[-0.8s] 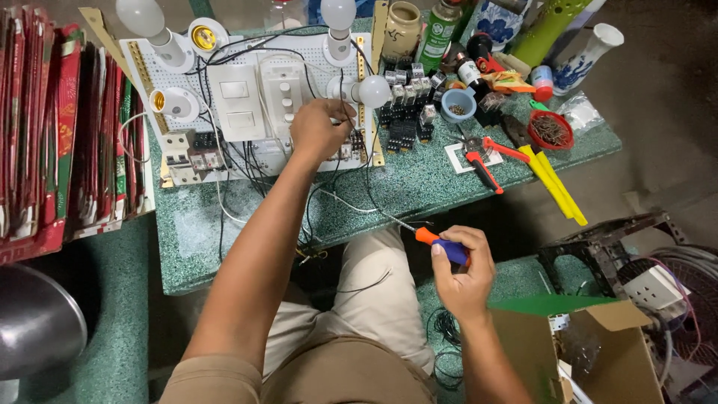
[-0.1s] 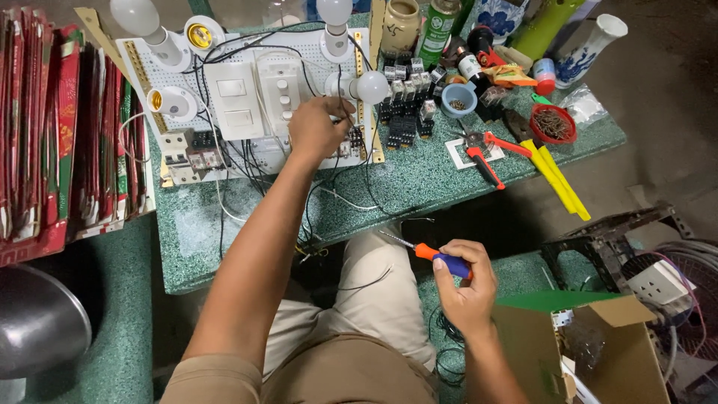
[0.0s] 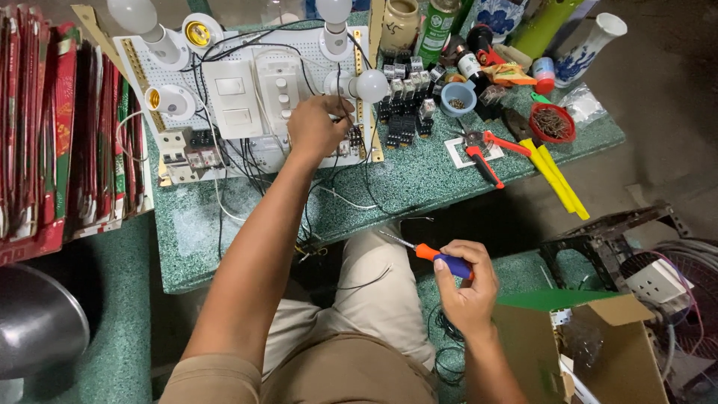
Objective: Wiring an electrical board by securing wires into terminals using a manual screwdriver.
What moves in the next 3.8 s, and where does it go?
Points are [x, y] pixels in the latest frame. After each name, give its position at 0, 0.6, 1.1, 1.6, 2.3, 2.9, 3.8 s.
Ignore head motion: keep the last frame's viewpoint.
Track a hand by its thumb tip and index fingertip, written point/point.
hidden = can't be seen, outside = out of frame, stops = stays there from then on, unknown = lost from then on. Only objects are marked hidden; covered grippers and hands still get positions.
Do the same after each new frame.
orange and blue screwdriver: [432, 255] [427, 264] [424, 269] [421, 270] [423, 272] [406, 212] [373, 161]
thin black wire: [341, 114] [340, 114] [341, 114] [342, 113] [342, 114] [347, 109] [355, 110]
right hand: [441, 261]/[449, 252] [437, 269]/[445, 261] [434, 274]/[441, 267] [431, 274]/[435, 268] [432, 276]/[437, 270] [411, 221]/[416, 213] [375, 168]/[370, 165]

